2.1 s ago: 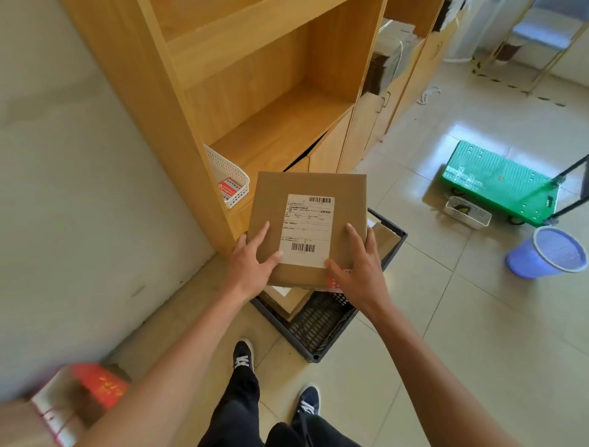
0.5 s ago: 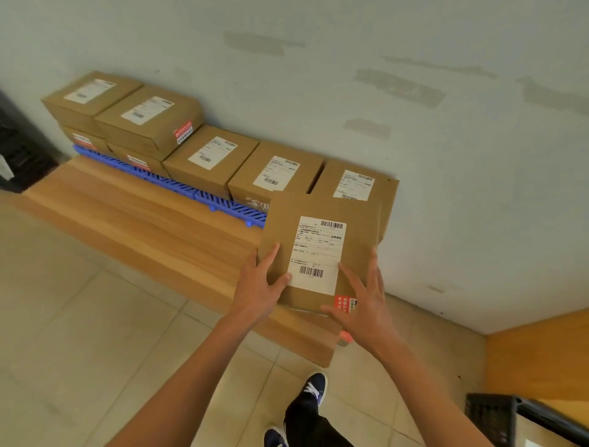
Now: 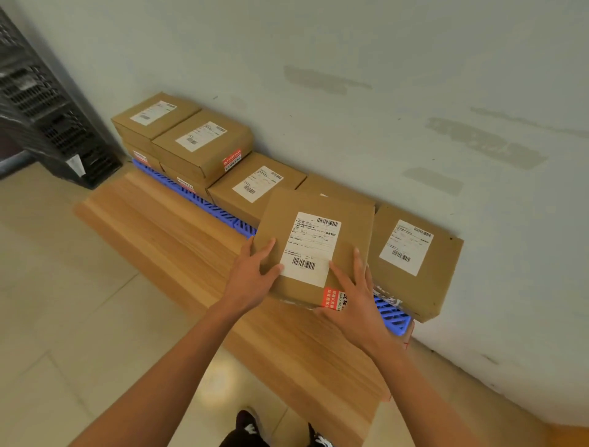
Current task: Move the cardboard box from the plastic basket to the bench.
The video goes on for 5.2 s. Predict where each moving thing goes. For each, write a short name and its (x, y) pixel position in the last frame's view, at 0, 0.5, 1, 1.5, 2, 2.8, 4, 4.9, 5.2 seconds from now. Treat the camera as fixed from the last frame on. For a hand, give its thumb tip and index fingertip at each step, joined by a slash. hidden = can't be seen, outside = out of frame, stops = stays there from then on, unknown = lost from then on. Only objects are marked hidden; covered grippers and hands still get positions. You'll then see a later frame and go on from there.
cardboard box with red corner sticker: (313, 247) (261, 188) (241, 164) (240, 156) (242, 154) (234, 162) hidden hidden hidden
left hand: (281, 263)/(271, 238) (242, 204)/(240, 186) (224, 180)/(231, 171) (211, 168)/(216, 160) (214, 172)/(218, 162) (265, 209)/(274, 198) outside outside outside
right hand: (315, 310)/(332, 260) (265, 238)/(283, 204) (244, 209)/(269, 185) (244, 201)/(265, 178) (249, 196)/(260, 175) (298, 235)/(311, 220) outside unknown

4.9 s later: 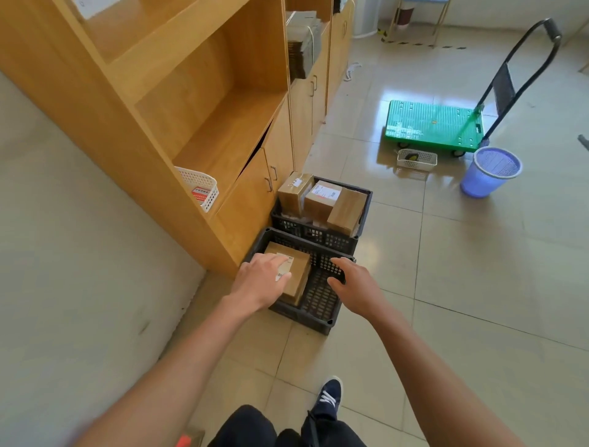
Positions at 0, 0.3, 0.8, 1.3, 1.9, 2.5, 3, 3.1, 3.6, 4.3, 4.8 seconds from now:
square cardboard box with label: (288, 269) (288, 269) (288, 269) (288, 269) (282, 268) (286, 273) (293, 264) (293, 260) (293, 236) (244, 221) (89, 344)
left hand: (289, 272)/(286, 254) (282, 249)/(279, 235) (265, 236)/(265, 228) (269, 264)/(267, 256) (267, 272)/(263, 263) (269, 273)/(265, 259) (277, 268)/(273, 249) (278, 267)/(273, 245) (278, 247)/(266, 221) (239, 255)/(212, 225) (98, 405)/(28, 398)
right hand: (328, 278)/(331, 256) (320, 259)/(323, 241) (297, 249)/(306, 236) (303, 285)/(307, 279) (288, 277)/(305, 267) (295, 283)/(305, 267) (287, 279)/(307, 261) (288, 275)/(308, 256) (295, 253)/(313, 226) (273, 248)/(273, 199) (155, 374)/(113, 313)

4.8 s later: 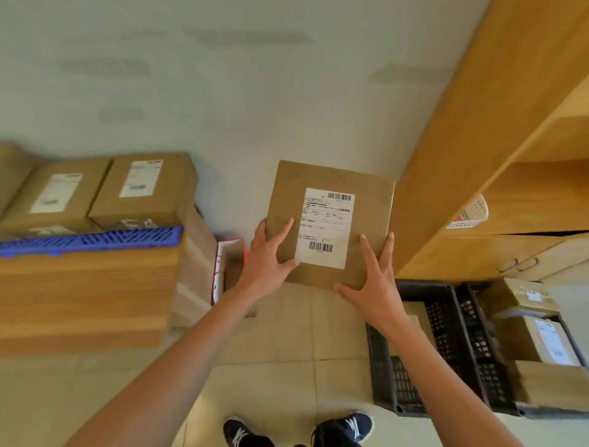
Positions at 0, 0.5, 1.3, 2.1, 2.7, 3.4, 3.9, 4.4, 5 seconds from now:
square cardboard box with label: (328, 226) (170, 230) (80, 212) (84, 202) (82, 186) (88, 182) (92, 181) stops
left hand: (299, 260)/(290, 216) (127, 285)/(97, 236) (38, 252)/(10, 220) (17, 224)/(12, 200) outside outside outside outside (16, 189)/(29, 177)
right hand: (332, 288)/(366, 232) (164, 304)/(168, 235) (78, 255)/(85, 204) (57, 234)/(61, 194) (47, 215)/(54, 177) (44, 205)/(53, 174) (45, 206)/(48, 177) (32, 192)/(45, 179) (63, 198)/(69, 168)

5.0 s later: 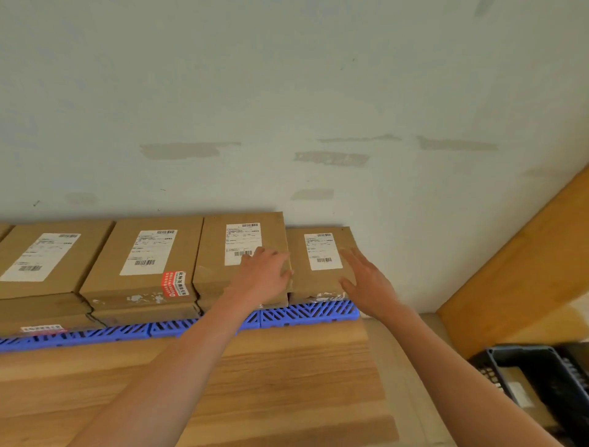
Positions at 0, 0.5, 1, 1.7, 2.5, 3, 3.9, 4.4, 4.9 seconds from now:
square cardboard box with label: (525, 394) (525, 394) (525, 394) (525, 394) (525, 394) (525, 394) (520, 397) (541, 399) outside
left hand: (292, 270)/(286, 256) (484, 359)/(471, 327) outside outside outside (571, 377)/(569, 370) (508, 385)/(507, 374) (521, 389)/(527, 373) (588, 397)/outside
right hand: (342, 278)/(342, 249) (558, 400)/(555, 361) outside outside outside outside (524, 424)/(541, 423) (535, 410)/(562, 424) outside

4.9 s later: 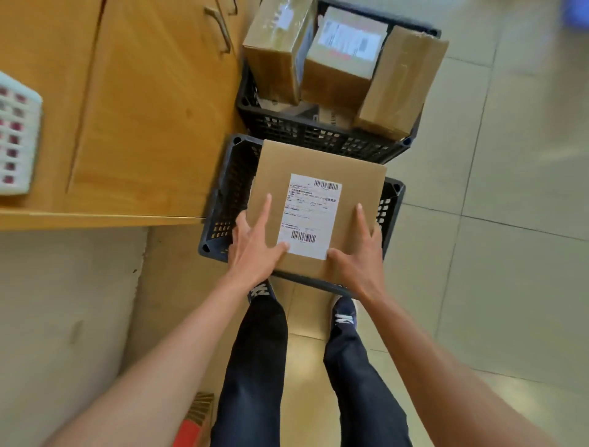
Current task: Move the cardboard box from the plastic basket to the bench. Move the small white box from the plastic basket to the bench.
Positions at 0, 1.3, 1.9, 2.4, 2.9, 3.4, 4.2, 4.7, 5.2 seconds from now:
square cardboard box with label: (313, 212) outside outside outside outside outside outside outside outside

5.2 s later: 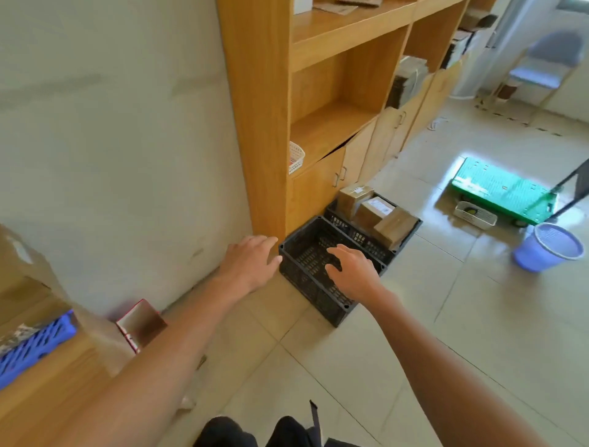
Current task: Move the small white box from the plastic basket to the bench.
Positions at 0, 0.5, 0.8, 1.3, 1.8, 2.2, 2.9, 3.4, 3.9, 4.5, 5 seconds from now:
taped cardboard box with label: (395, 227) (395, 227) (395, 227) (395, 227) (395, 227) (395, 227) (392, 228) (391, 236) (401, 214) (397, 169) (402, 146)
left hand: (280, 253)/(275, 234) (374, 246)/(369, 233) (399, 220)/(394, 210) (433, 197)/(427, 190) (439, 189)/(428, 187) (414, 189)/(404, 190) (386, 217)/(374, 220) (384, 225)/(371, 232) (392, 204)/(389, 210) (404, 158)/(394, 163) (413, 141)/(409, 137)
right hand: (327, 263)/(329, 246) (409, 258)/(413, 244) (432, 234)/(435, 224) (463, 209)/(463, 201) (467, 196)/(462, 190) (438, 191)/(432, 188) (409, 208)/(403, 203) (403, 214)/(398, 208) (413, 183)/(415, 188) (431, 152)/(424, 146) (431, 114)/(410, 105)

